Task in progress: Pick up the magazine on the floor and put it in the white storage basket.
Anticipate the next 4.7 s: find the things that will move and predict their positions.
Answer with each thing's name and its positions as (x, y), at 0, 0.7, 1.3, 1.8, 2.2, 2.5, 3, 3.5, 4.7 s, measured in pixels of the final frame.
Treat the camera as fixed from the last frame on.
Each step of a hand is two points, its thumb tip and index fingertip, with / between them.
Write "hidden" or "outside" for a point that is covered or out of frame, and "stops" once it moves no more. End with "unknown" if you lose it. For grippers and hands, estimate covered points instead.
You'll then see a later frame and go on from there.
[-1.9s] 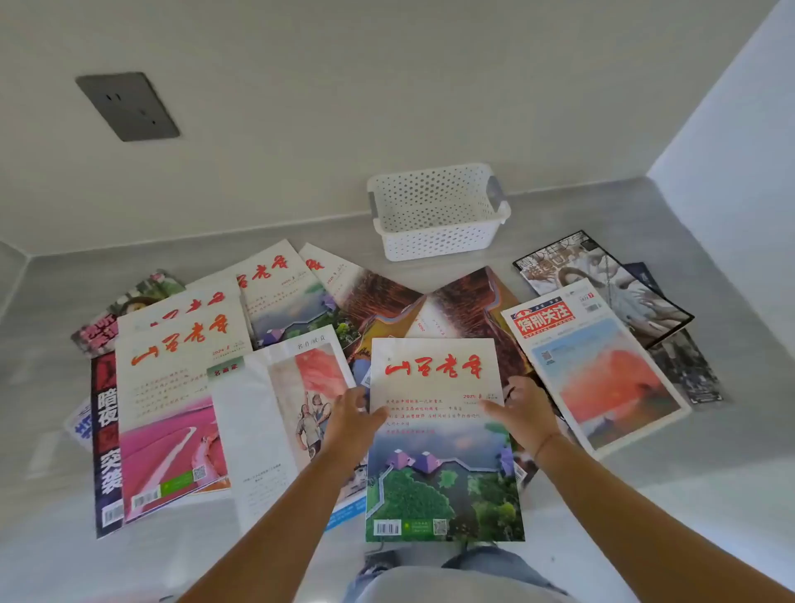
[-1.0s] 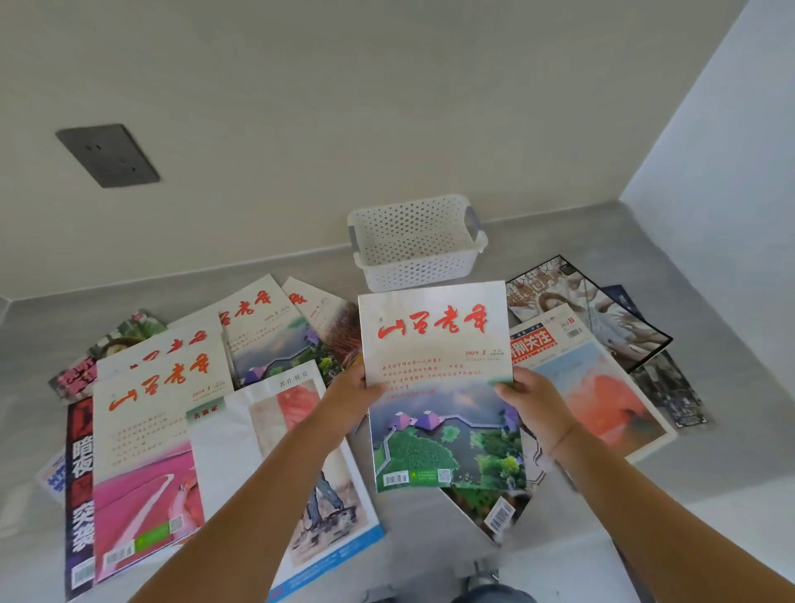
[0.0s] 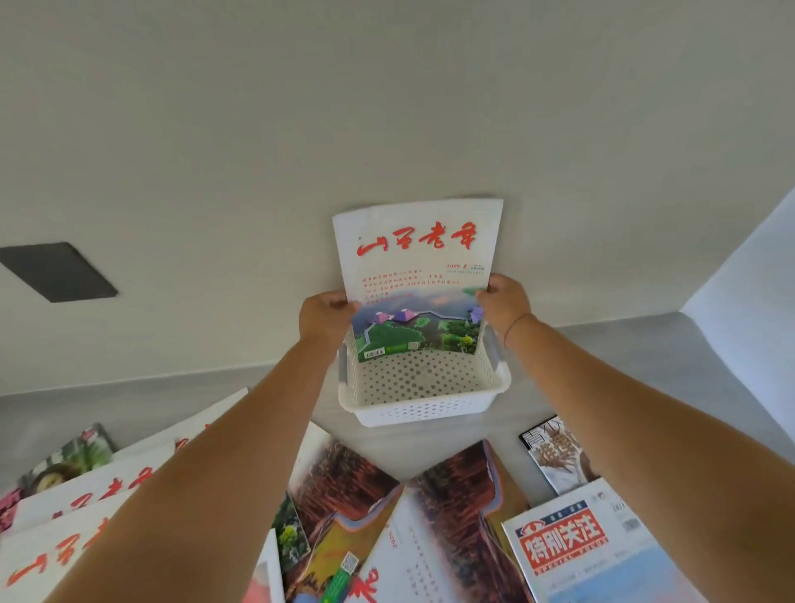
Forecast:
purple night-scene magazine with illustrated back: (265, 578) (265, 578) (265, 578) outside outside (321, 522) (376, 463) (368, 438) (421, 294)
left hand: (356, 305)/(356, 296) (354, 304)/(354, 302) (305, 431)/(306, 425) outside outside outside/(252, 601) outside/(348, 556) (284, 570)/(307, 552) (355, 312)/(359, 304)
right hand: (483, 293)/(471, 286) (470, 287)/(475, 294) (442, 432)/(447, 419) outside outside outside/(242, 597) (335, 543)/(311, 514) (369, 561)/(375, 505) (486, 302)/(479, 294)

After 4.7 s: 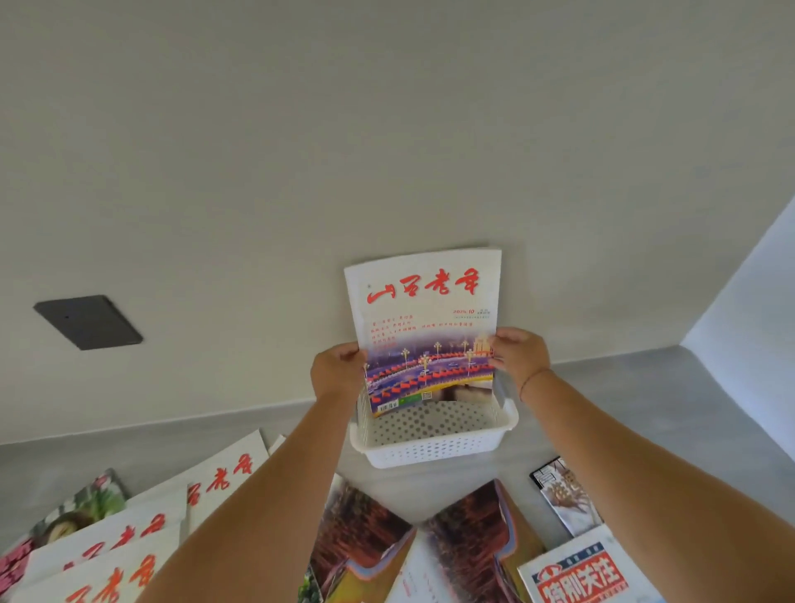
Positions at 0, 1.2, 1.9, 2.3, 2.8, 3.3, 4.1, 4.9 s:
pink landscape magazine with red title: (99, 578) (99, 578) (99, 578) outside outside outside (422, 314) (426, 338)
left hand: (365, 353)/(368, 346) (345, 444)/(333, 427) outside outside outside (154, 596)/(172, 581) (357, 342)/(362, 331) (361, 347)/(355, 343)
right hand: (490, 341)/(483, 334) (473, 437)/(481, 412) outside outside outside outside/(334, 580) (493, 361)/(487, 353) (488, 351)/(480, 364)

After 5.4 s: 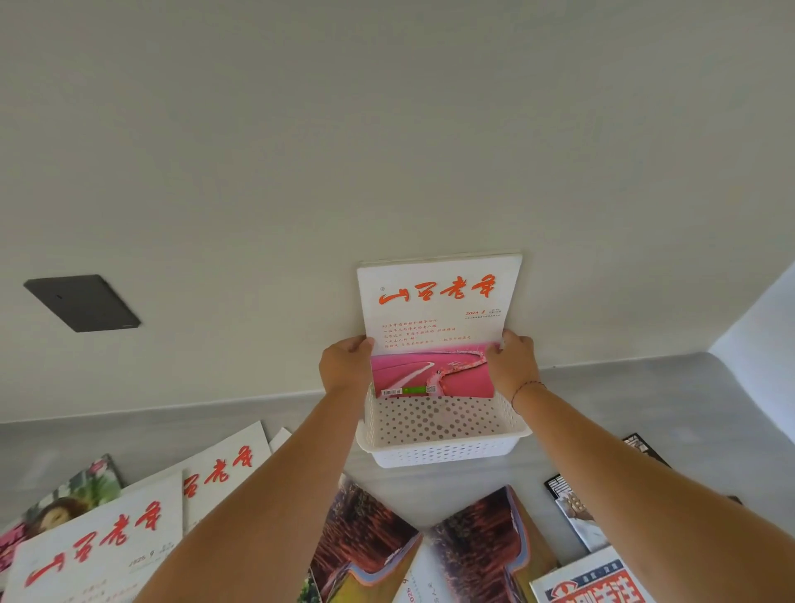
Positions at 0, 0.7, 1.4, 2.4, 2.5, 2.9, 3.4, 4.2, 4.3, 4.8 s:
brown forest magazine with red title: (97, 550) (97, 550) outside (279, 472) (307, 443) (420, 325) (444, 336) (439, 339) stops
left hand: (366, 338)/(370, 336) (241, 485)/(239, 472) outside (166, 548)/(171, 527) (198, 508)/(201, 488) (321, 375)/(331, 365) (371, 365)/(373, 356) (363, 353)/(377, 357) (354, 356)/(359, 356) (210, 493)/(208, 486)
right hand: (496, 342)/(495, 336) (358, 450)/(360, 437) outside (341, 525)/(331, 507) (370, 489)/(363, 484) (491, 369)/(498, 378) (510, 357)/(504, 366) (502, 342)/(499, 353) (502, 346)/(510, 340) (389, 425)/(392, 414)

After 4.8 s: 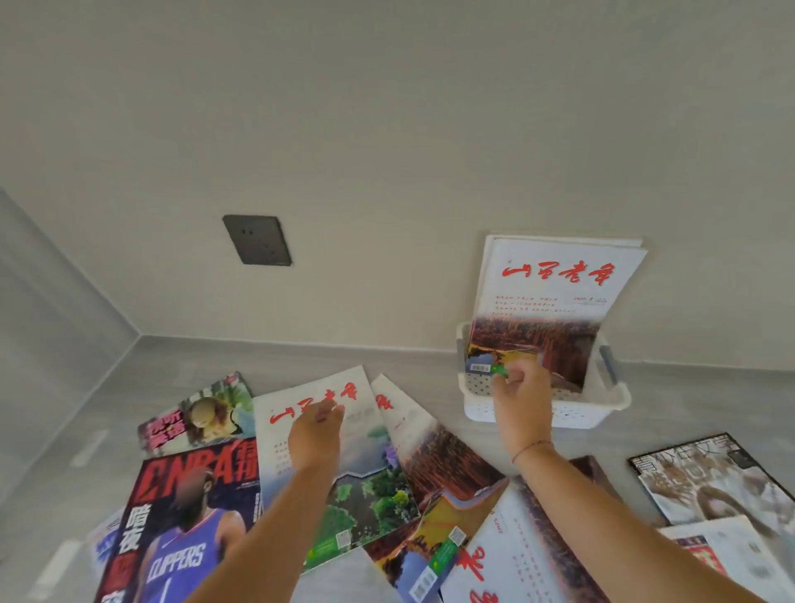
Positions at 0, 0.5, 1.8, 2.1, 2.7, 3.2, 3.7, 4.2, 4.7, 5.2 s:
green landscape magazine with red title: (338, 466) (320, 473) (525, 306) (559, 290) (547, 317) (541, 313) (541, 309) (550, 312) stops
brown forest magazine with red title: (435, 479) (435, 479) (435, 479) (435, 479) (435, 479) (435, 479) (435, 479) (435, 479) (399, 483) (392, 492)
left hand: (338, 406)/(332, 403) (260, 491)/(265, 492) (436, 337)/(445, 326) (473, 316)/(482, 304) (477, 332)/(477, 324) (472, 320)/(480, 311) (474, 317)/(478, 309) (448, 348)/(431, 336) (339, 527)/(331, 519) (325, 517)/(330, 508)
right hand: (499, 373)/(502, 365) (381, 475)/(386, 475) (586, 351)/(581, 348) (621, 327)/(630, 340) (607, 345)/(595, 348) (598, 331)/(590, 308) (591, 331)/(599, 301) (590, 352)/(601, 332) (453, 461)/(468, 437) (448, 488)/(449, 471)

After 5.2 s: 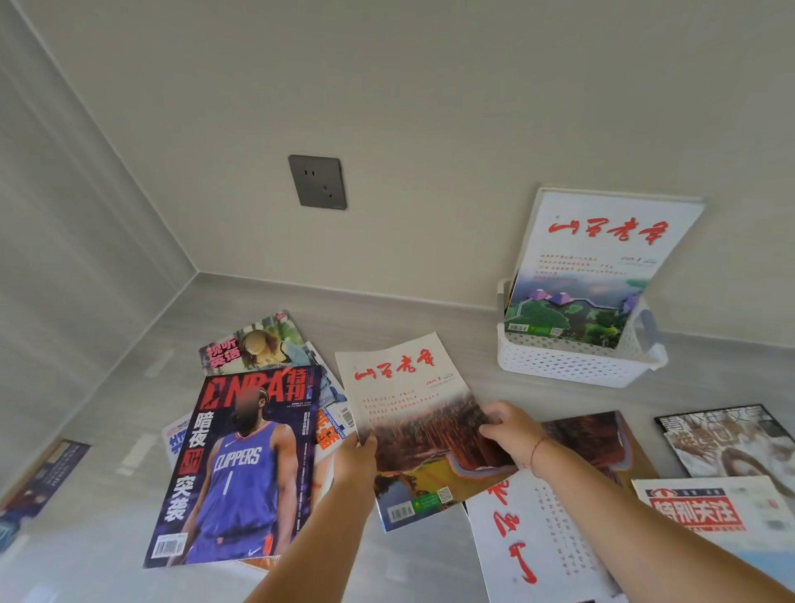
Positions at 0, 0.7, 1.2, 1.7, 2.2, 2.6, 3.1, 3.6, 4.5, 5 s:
brown forest magazine with red title: (422, 429) (464, 305) (605, 230) (577, 282) (576, 276) (584, 275) stops
NBA basketball magazine: (242, 463) (242, 463) (242, 463) (242, 463) (242, 463) (242, 463) (242, 463) (241, 466) (228, 480) (376, 400)
left hand: (367, 436)/(370, 431) (397, 328)/(415, 316) (525, 248)/(532, 241) (516, 286)/(522, 282) (512, 275)/(518, 272) (508, 283)/(500, 279) (388, 341)/(382, 338) (215, 445)/(202, 441) (183, 461)/(191, 464) (346, 379)/(331, 368)
right hand: (480, 425)/(480, 412) (530, 344)/(526, 334) (677, 270)/(679, 259) (648, 305)/(640, 301) (641, 290)/(632, 285) (646, 304)/(670, 283) (507, 365)/(513, 351) (327, 442)/(331, 440) (291, 469)/(290, 461) (434, 411)/(423, 389)

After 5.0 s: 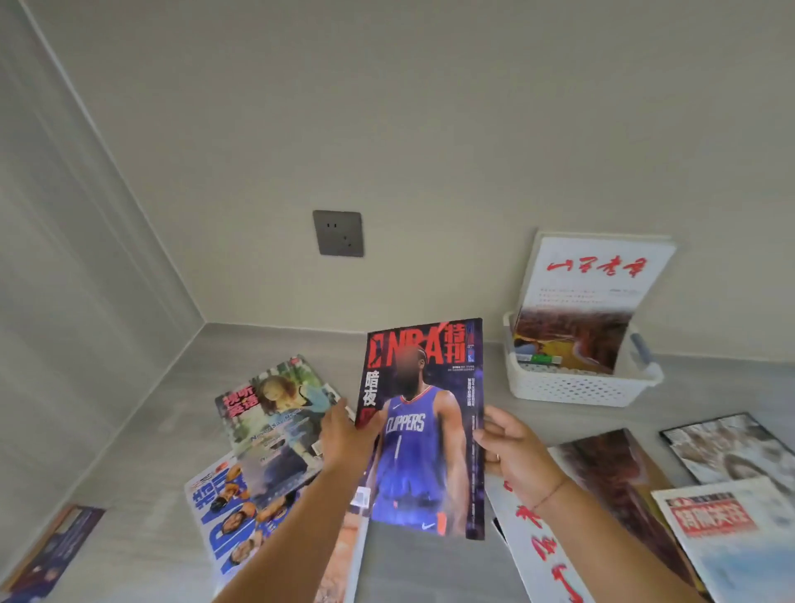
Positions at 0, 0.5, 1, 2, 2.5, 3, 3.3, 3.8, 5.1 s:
NBA basketball magazine: (420, 429) (496, 411) (481, 398) (622, 279) (598, 301) (602, 292) (608, 293) (637, 295) (637, 295)
blue and coral Special Focus magazine: (733, 541) (733, 541) (733, 541) (733, 541) (733, 541) (733, 541) (733, 541) (733, 541) (667, 402)
left hand: (381, 414)/(362, 405) (544, 387)/(523, 370) (489, 388)/(498, 382) (552, 286)/(560, 279) (530, 308)/(525, 304) (519, 307)/(539, 304) (520, 319)/(523, 320) (584, 418)/(562, 394) (621, 393)/(612, 382)
right hand: (471, 437)/(459, 416) (518, 414)/(504, 394) (532, 417)/(531, 393) (671, 308)/(660, 301) (642, 322)/(636, 324) (621, 321)/(626, 300) (624, 324)/(632, 309) (752, 454)/(744, 433) (757, 428)/(745, 414)

